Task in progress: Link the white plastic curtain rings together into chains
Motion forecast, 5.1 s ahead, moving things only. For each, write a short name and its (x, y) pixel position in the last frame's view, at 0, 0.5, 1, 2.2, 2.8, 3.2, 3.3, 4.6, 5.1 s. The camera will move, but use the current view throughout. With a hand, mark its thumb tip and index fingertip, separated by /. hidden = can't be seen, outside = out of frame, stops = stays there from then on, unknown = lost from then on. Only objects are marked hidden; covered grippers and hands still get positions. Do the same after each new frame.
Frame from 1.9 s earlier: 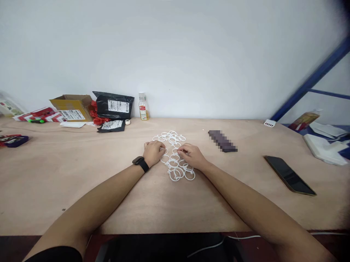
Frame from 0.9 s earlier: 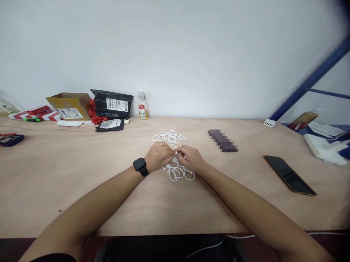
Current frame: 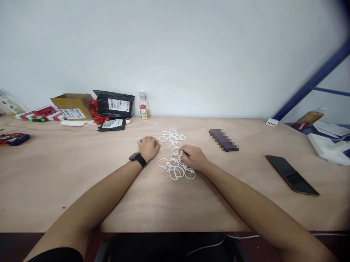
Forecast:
white plastic curtain ring: (157, 140) (163, 139) (177, 149) (177, 150) hidden hidden hidden hidden hidden
white plastic curtain ring: hidden hidden hidden (163, 140) (177, 149) (177, 149) (177, 149) hidden hidden
left hand: (160, 145)/(158, 145) (164, 143)/(164, 143) (175, 156)/(174, 155) (166, 145)/(164, 141) (175, 155)/(175, 152) (175, 155)/(177, 152) (174, 154)/(177, 152) (176, 163)/(178, 159) (175, 157)/(176, 155)
right hand: (184, 154)/(179, 154) (185, 154)/(179, 155) (181, 148)/(178, 145) (185, 154)/(176, 152) (179, 149)/(177, 144) (180, 150)/(177, 145) (180, 151)/(177, 146) (187, 146)/(183, 139) (188, 144)/(188, 133)

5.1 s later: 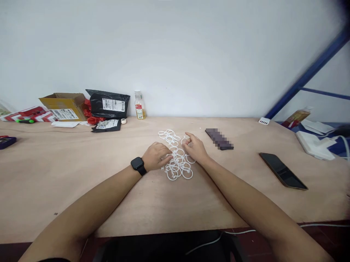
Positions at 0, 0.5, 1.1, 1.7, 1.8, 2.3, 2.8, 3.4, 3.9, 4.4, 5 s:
white plastic curtain ring: (185, 141) (173, 153) (173, 153) (172, 156) (172, 155) (173, 153) hidden hidden hidden hidden hidden
white plastic curtain ring: hidden hidden hidden hidden hidden hidden (177, 141) (183, 142) (171, 150) (168, 147) (173, 145)
left hand: (172, 157)/(172, 155) (173, 158)/(172, 153) (171, 155)/(171, 154) (172, 156)/(170, 156) (173, 157)/(171, 157) (173, 156)/(171, 157) (174, 162)/(168, 159) (174, 160)/(177, 151) (169, 151)/(171, 147) (164, 146)/(165, 145) (164, 147)/(167, 145)
right hand: (185, 144)/(184, 133) (175, 151)/(169, 147) (175, 153)/(170, 151) (176, 155)/(171, 155) (177, 156)/(172, 157) (178, 155)/(172, 157) (181, 147)/(174, 143) (183, 144)/(182, 135) (173, 154)/(168, 146) (171, 159)/(165, 146) (176, 149)/(172, 142)

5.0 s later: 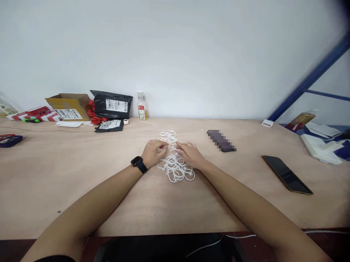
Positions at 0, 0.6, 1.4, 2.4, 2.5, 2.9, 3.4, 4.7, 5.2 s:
white plastic curtain ring: (175, 146) (182, 145) (182, 144) (184, 149) (185, 148) (183, 150) stops
left hand: (166, 147)/(169, 146) (164, 149)/(168, 148) (164, 151)/(169, 150) (165, 150)/(169, 148) (165, 151)/(170, 148) (167, 150)/(171, 146) (166, 149)/(168, 147) (164, 152)/(168, 154) (165, 150)/(171, 148)
right hand: (178, 150)/(174, 143) (184, 149)/(182, 148) (188, 145)/(181, 141) (185, 144)/(182, 142) (187, 144)/(184, 142) (183, 148)/(182, 146) (186, 147)/(186, 148) (189, 148)/(185, 151) (187, 143)/(183, 144)

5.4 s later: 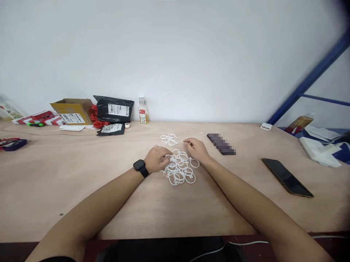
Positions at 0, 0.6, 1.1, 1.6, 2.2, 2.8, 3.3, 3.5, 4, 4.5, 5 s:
white plastic curtain ring: (172, 142) (175, 143) (173, 151) (174, 153) (182, 143) (181, 150) (184, 154) (184, 155) (184, 155) hidden hidden
white plastic curtain ring: hidden hidden hidden hidden (162, 146) (168, 155) (169, 155) (169, 155) (169, 155) hidden hidden
left hand: (169, 157)/(173, 156) (168, 153)/(171, 152) (167, 150)/(172, 147) (169, 152)/(171, 151) (164, 147)/(165, 145) (163, 152)/(166, 153) (162, 154)/(166, 155) (162, 153)/(167, 154) (162, 152)/(170, 150) (166, 157)/(174, 152) (171, 156)/(173, 156)
right hand: (186, 144)/(183, 143) (178, 145)/(177, 145) (178, 157)/(174, 157) (176, 158)/(174, 158) (185, 147)/(181, 146) (187, 151)/(180, 151) (189, 152)/(185, 156) (189, 152)/(185, 156) (189, 152)/(183, 153) (186, 153)/(179, 148) (173, 141)/(168, 136)

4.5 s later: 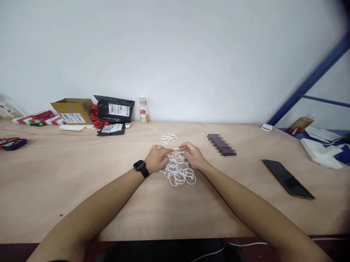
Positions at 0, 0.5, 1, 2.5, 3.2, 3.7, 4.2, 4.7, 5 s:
white plastic curtain ring: (173, 137) (171, 138) (177, 140) (177, 152) stops
left hand: (166, 157)/(174, 152) (171, 156)/(173, 156) (170, 153)/(172, 153) (167, 153)/(171, 152) (164, 156)/(168, 157) (163, 153)/(168, 157) (167, 156)/(172, 154) (166, 149)/(167, 149) (166, 143)/(167, 140)
right hand: (186, 153)/(180, 148) (174, 141)/(169, 136) (178, 141)/(176, 141) (180, 151)/(177, 148) (182, 153)/(177, 151) (182, 154)/(176, 154) (181, 155)/(173, 153) (181, 155)/(175, 156) (182, 156)/(177, 159)

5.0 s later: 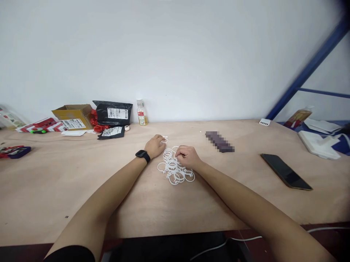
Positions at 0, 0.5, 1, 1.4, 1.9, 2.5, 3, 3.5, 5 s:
white plastic curtain ring: (165, 138) (164, 141) (175, 143) (174, 147) (174, 150) (174, 151) (174, 151) (174, 151) hidden
left hand: (165, 144)/(166, 140) (168, 146)/(164, 145) (174, 147)/(170, 148) (172, 149)/(168, 152) (168, 146)/(169, 140) (168, 149)/(169, 148) (166, 152)/(170, 153) (164, 150)/(172, 146) (170, 146)/(172, 153)
right hand: (181, 155)/(176, 159) (177, 152)/(174, 152) (180, 147)/(179, 135) (178, 149)/(174, 143) (179, 149)/(176, 146) (179, 151)/(175, 149) (182, 152)/(177, 154) (183, 151)/(176, 150) (174, 158)/(169, 151)

